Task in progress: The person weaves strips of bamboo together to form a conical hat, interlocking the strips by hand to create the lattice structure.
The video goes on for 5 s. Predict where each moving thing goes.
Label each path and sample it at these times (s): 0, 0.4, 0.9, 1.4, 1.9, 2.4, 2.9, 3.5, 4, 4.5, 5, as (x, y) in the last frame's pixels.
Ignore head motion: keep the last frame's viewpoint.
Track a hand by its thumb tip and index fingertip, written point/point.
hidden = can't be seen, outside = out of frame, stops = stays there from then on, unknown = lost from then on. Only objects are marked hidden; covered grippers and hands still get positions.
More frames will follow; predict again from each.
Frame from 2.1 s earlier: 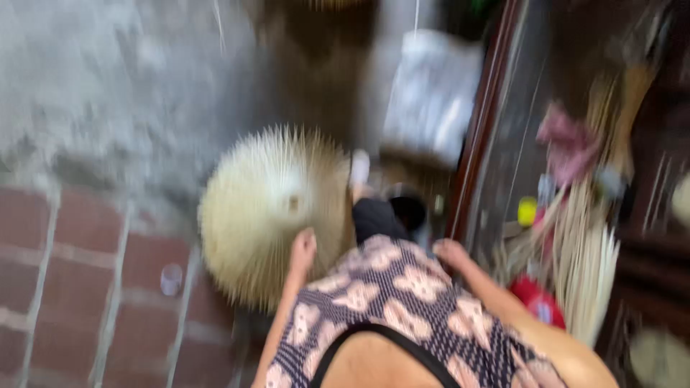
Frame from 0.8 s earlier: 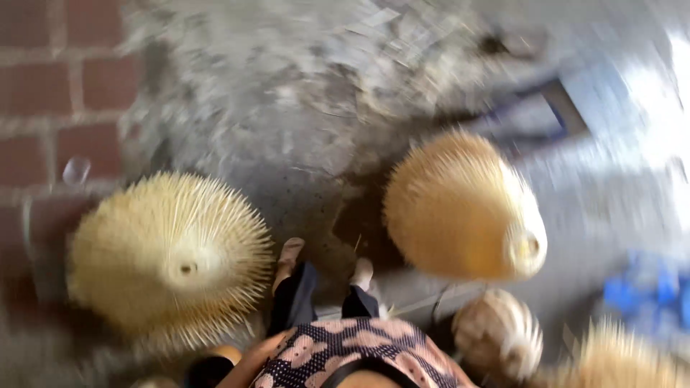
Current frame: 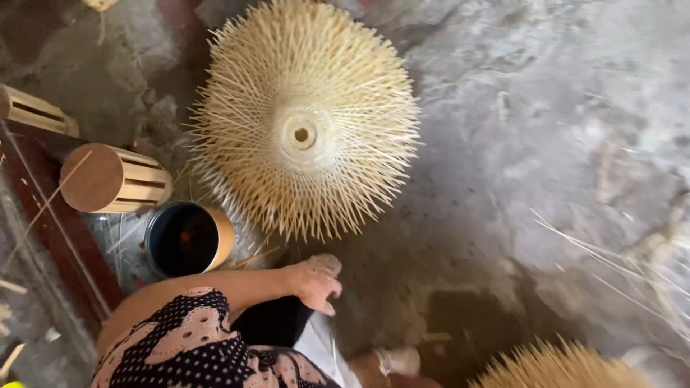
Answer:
partly woven bamboo hat: (304, 124) (304, 124) (304, 124) (304, 124) (304, 124) (304, 124) (304, 124) (287, 183) (288, 181) (335, 231) outside
left hand: (327, 315)/(331, 296) (324, 349)/(322, 332) (372, 260)/(364, 251) (374, 257)/(364, 242) (359, 317)/(346, 281) (348, 367)/(343, 336) (328, 340)/(319, 317) (297, 180)/(268, 172) (290, 177)/(270, 174) unknown
right hand: (398, 349)/(397, 347) (433, 372)/(433, 372) (528, 367)/(528, 362) (587, 364)/(590, 355) outside/(515, 380) outside outside outside outside outside outside

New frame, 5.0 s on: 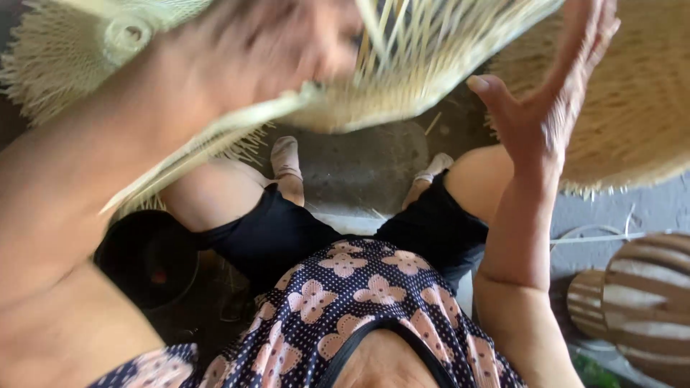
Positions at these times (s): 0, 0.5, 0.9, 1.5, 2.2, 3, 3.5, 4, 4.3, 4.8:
partly woven bamboo hat: (394, 65) (453, 94) (423, 88) (489, 77) (468, 91) (471, 85) (463, 85) (461, 85) (467, 84) (451, 88)
left hand: (345, 61)/(355, 58) (309, 114)/(347, 102) (294, 107)/(302, 64) (420, 90)/(418, 26) (421, 100)/(428, 56) (420, 125)/(430, 70) (417, 122)/(423, 77) (419, 136)/(423, 91) (410, 132)/(414, 87) (422, 73)/(422, 26)
right hand: (469, 90)/(578, 8) (473, 101)/(534, 47) (486, 59)/(541, 13) (483, 105)/(584, 84) (450, 80)/(460, 44) (462, 51)/(471, 47) (455, 51)/(473, 47) (455, 46)/(487, 1) (442, 63)/(466, 57) (444, 52)/(463, 44)

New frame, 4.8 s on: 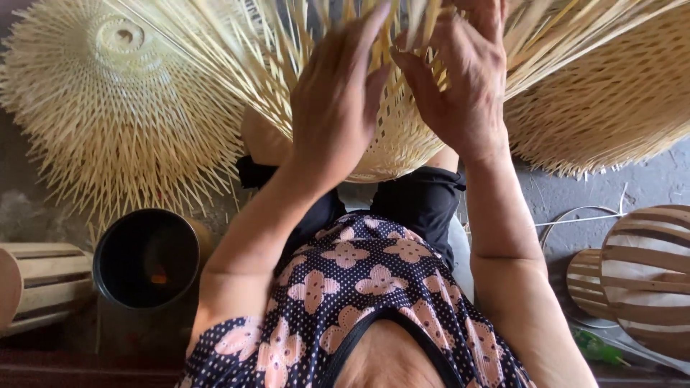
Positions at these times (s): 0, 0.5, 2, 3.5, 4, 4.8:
partly woven bamboo hat: (390, 97) (395, 102) (375, 85) (372, 106) (377, 110) (380, 109)
left hand: (385, 71)/(375, 25) (385, 79)/(384, 77) (373, 57)/(366, 47) (339, 79)/(315, 31) (348, 78)/(332, 44) (362, 93)/(348, 73)
right hand: (402, 48)/(420, 38) (399, 54)/(425, 40) (394, 34)/(402, 20) (394, 53)/(411, 30) (404, 53)/(415, 22) (399, 56)/(414, 44)

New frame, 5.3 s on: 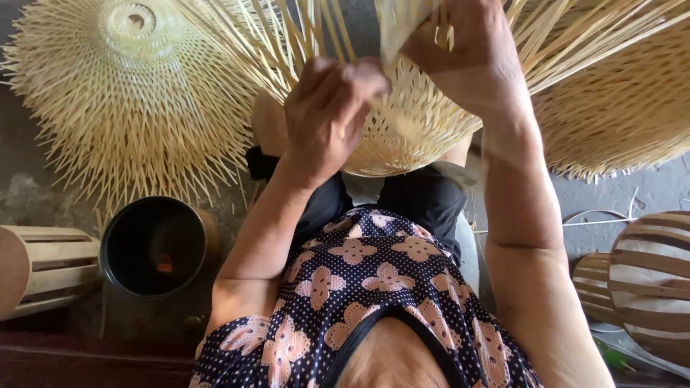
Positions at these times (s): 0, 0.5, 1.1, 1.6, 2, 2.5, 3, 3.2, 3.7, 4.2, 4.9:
partly woven bamboo hat: (401, 99) (399, 99) (394, 95) (389, 94) (391, 96) (403, 95) (381, 91) (375, 88) (382, 95) (401, 94) (402, 96)
left hand: (376, 83)/(377, 92) (378, 70)/(373, 70) (375, 80)/(370, 82) (358, 77)/(349, 71) (362, 70)/(356, 37) (383, 54)/(386, 24) (371, 43)/outside (377, 41)/outside (394, 45)/(408, 44) (387, 32)/(396, 19) (407, 49)/(399, 46)
right hand: (407, 41)/(414, 30) (396, 51)/(414, 30) (374, 45)/(380, 3) (381, 54)/(389, 28) (381, 50)/(398, 26) (409, 56)/(436, 40) (390, 41)/(394, 33) (390, 36)/(393, 48) (408, 30)/(431, 16) (402, 52)/(422, 42) (409, 48)/(442, 45)

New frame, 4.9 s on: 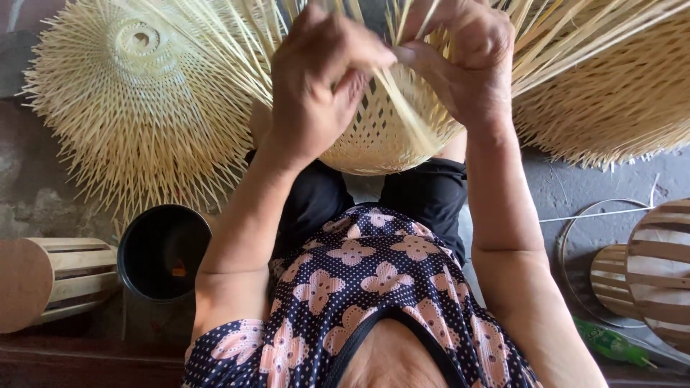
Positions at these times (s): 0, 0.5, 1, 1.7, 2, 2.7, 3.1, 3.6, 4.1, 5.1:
partly woven bamboo hat: (388, 99) (392, 100) (400, 96) (408, 97) (407, 98) (395, 94) (395, 97) (398, 95) (407, 101) (414, 100)
left hand: (390, 51)/(381, 49) (397, 57)/outside (398, 56)/(392, 36) (387, 31)/(395, 24) (377, 29)/(394, 0) (390, 33)/(390, 5) (388, 42)/(385, 6) (400, 53)/(396, 14) (399, 60)/(380, 5) (410, 55)/(400, 25)
right hand: (391, 51)/(425, 45) (403, 51)/(423, 51) (414, 41)/(436, 35) (414, 48)/(433, 42) (422, 51)/(436, 39) (428, 79)/(436, 71) (429, 94)/(433, 91) (417, 131)/(446, 93) (445, 56)/(449, 49) unknown

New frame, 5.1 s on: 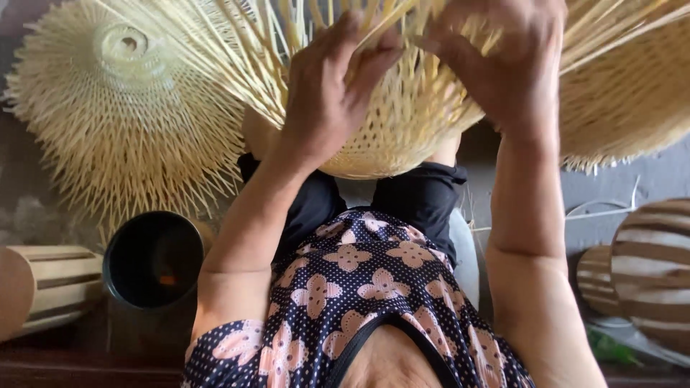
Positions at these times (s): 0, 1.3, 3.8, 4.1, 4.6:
partly woven bamboo hat: (399, 99) (382, 107) (367, 77) (391, 102) (401, 94)
left hand: (393, 53)/(381, 24) (381, 65)/(372, 53) (271, 41)/(231, 33) (363, 53)/(343, 45) (379, 76)/(351, 30)

